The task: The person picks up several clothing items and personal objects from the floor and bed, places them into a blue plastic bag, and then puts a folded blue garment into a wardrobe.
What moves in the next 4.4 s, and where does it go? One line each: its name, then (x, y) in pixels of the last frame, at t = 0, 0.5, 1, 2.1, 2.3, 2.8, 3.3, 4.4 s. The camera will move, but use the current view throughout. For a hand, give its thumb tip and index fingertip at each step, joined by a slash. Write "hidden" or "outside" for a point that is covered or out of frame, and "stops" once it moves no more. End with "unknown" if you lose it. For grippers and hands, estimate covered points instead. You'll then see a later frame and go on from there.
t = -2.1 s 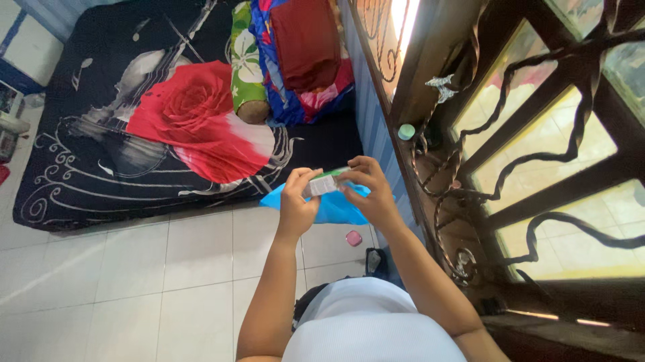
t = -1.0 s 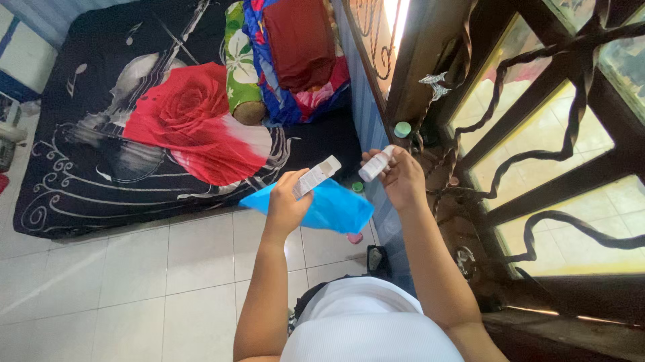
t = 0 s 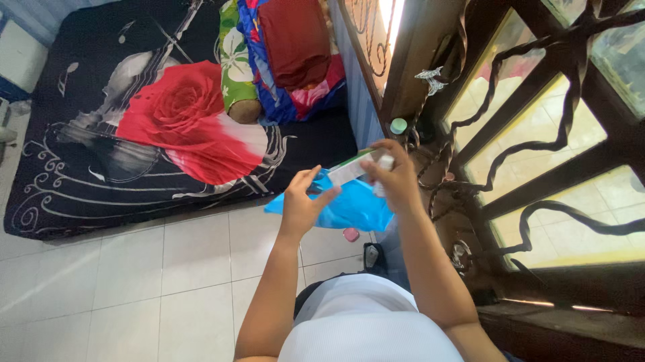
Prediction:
blue plastic bag: (345, 207) (340, 200) (335, 204) (358, 175) (361, 169) (351, 143) (357, 130) (356, 121)
small green and white carton: (351, 168) (345, 184) hidden (351, 170) (354, 165) (348, 138) (356, 125) (357, 116)
small white bottle: (382, 174) (376, 182) (340, 171) (394, 162) (395, 155) hidden hidden (416, 116)
left hand: (338, 192)/(321, 166) (317, 190)/(320, 165) (342, 188)/(335, 174) (334, 170)/(343, 152) (338, 167)/(347, 148) (336, 135)/(348, 119) (345, 115)/(360, 101) (347, 104)/(364, 93)
right hand: (362, 167)/(369, 148) (371, 173)/(372, 148) (346, 165)/(349, 157) (397, 170)/(402, 161) (395, 163)/(402, 152) (395, 126)/(398, 117) (412, 124)/(414, 125) (400, 124)/(405, 125)

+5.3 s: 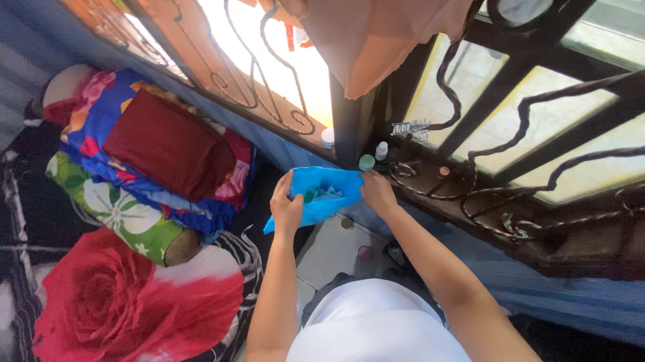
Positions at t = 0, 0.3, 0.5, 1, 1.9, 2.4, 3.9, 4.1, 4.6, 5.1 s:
blue plastic bag: (322, 195) (330, 197) (336, 200) (333, 200) (306, 185) (251, 166) (159, 111) (162, 109) (181, 115) (182, 144)
small green and white carton: (311, 194) (321, 198) (337, 197) (324, 200) (305, 186) (252, 160) hidden hidden hidden (172, 145)
left hand: (298, 195)/(291, 169) (301, 197)/(293, 175) (303, 197)/(300, 178) (294, 206)/(298, 200) (280, 194)/(274, 167) (229, 172)/(217, 144) (156, 120)/(137, 105) (163, 119)/(144, 102) (165, 126)/(151, 107) (151, 147)/(141, 122)
right hand: (363, 185)/(361, 174) (370, 183)/(364, 170) (378, 189)/(364, 176) (373, 190)/(369, 170) (330, 179)/(323, 160) (273, 159)/(274, 139) (193, 107)/(195, 95) (209, 106)/(213, 92) (209, 107)/(214, 101) (214, 139)/(212, 127)

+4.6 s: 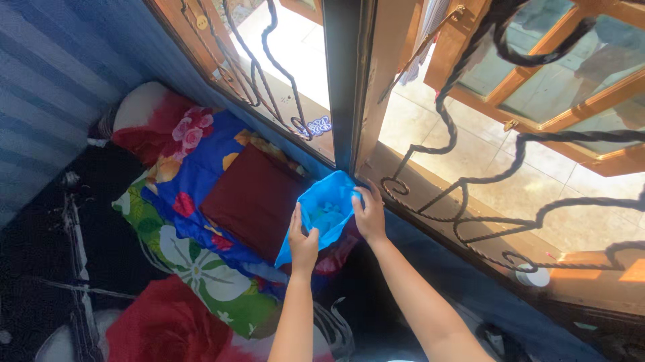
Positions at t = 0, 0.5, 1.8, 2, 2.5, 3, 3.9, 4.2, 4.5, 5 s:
blue plastic bag: (324, 209) (339, 260) outside outside outside outside outside outside outside outside
small green and white carton: hidden (327, 260) hidden hidden hidden hidden outside outside outside outside
left hand: (313, 228)/(297, 202) (313, 272)/(302, 238) outside outside outside outside outside outside outside outside
right hand: (354, 199)/(357, 189) (370, 250)/(364, 230) outside outside outside outside outside outside outside outside

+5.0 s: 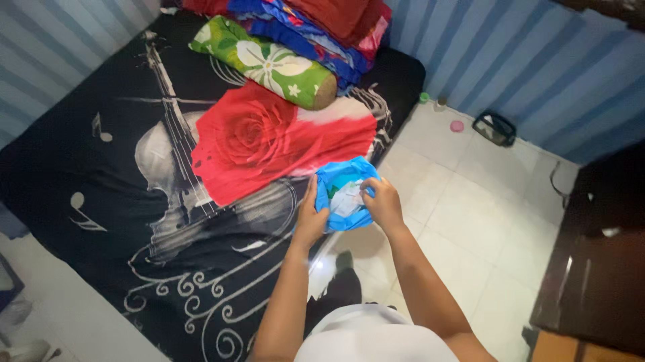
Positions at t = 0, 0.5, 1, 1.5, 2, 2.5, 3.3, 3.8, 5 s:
blue plastic bag: (345, 194) (328, 300) outside outside outside outside outside outside outside
small green and white carton: (334, 190) (315, 297) outside outside outside outside outside outside hidden
left hand: (326, 207)/(315, 172) (308, 310)/(295, 271) outside/(173, 352) outside outside outside outside outside outside
right hand: (360, 193)/(361, 186) (348, 300)/(344, 282) outside outside outside outside outside outside outside

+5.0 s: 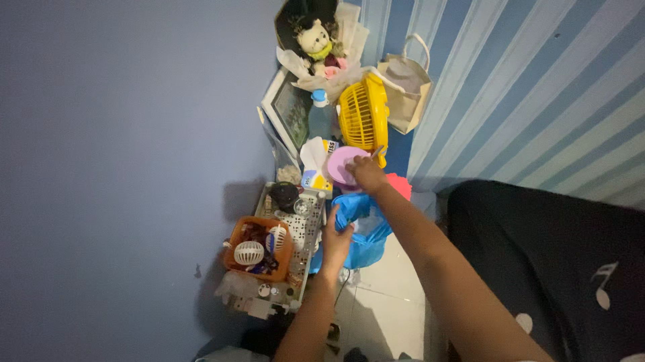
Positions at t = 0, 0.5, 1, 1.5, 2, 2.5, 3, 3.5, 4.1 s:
blue plastic bag: (358, 231) (385, 229) (453, 268) (479, 281) (499, 292) (474, 283) (475, 291) (473, 308) (468, 291)
metal spoon: hidden (414, 204) (456, 227) (481, 238) (501, 251) (474, 239) (480, 242) (486, 267) (475, 242)
white tissue: hidden (426, 175) (470, 211) (499, 223) (526, 237) (533, 267) (471, 290) (465, 303) (460, 288)
left hand: (352, 225)/(340, 205) (377, 225)/(381, 221) (444, 251)/(441, 251) (469, 259)/(463, 259) (486, 267)/(480, 267) (459, 262)/(458, 262) (464, 268)/(460, 264) (467, 279)/(462, 274) (454, 266)/(453, 263)
right hand: (353, 173)/(345, 167) (423, 176)/(430, 162) (469, 210)/(469, 212) (505, 215)/(507, 219) (540, 223)/(542, 227) (549, 261)/(560, 255) (514, 273)/(508, 260) (508, 266)/(507, 255) (514, 244)/(505, 237)

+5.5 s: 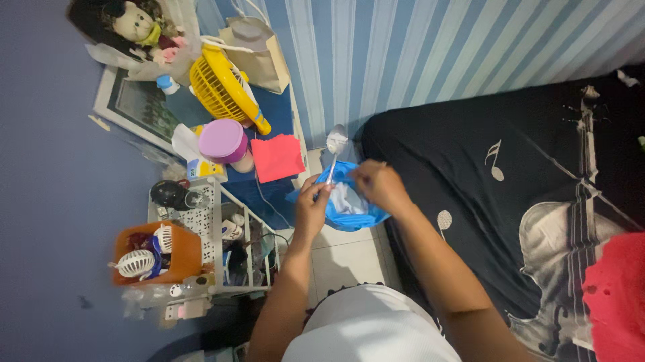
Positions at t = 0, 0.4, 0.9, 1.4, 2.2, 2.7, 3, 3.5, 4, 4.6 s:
blue plastic bag: (348, 199) (349, 203) (346, 204) (330, 209) (265, 219) (255, 204) (254, 203) (269, 201) (320, 209) (400, 188)
metal spoon: (334, 156) (340, 168) (324, 168) (310, 179) (247, 149) (227, 136) stops
white tissue: (346, 199) (348, 203) (339, 206) (307, 210) (262, 215) (252, 201) (249, 201) (264, 202) (317, 214) (398, 185)
left hand: (330, 187)/(332, 184) (337, 193)/(337, 187) (324, 194)/(324, 190) (315, 206)/(312, 199) (249, 223)/(239, 214) (238, 212)/(227, 203) (235, 210)/(226, 203) (244, 210)/(236, 194) (307, 223)/(295, 197) (370, 187)/(366, 182)
right hand: (358, 180)/(352, 174) (347, 152)/(347, 144) (361, 156)/(361, 155) (315, 196)/(315, 195) (271, 171)/(264, 163) (250, 147)/(253, 142) (259, 146)/(261, 143) (288, 185)/(290, 169) (341, 194)/(338, 191) (431, 168)/(428, 174)

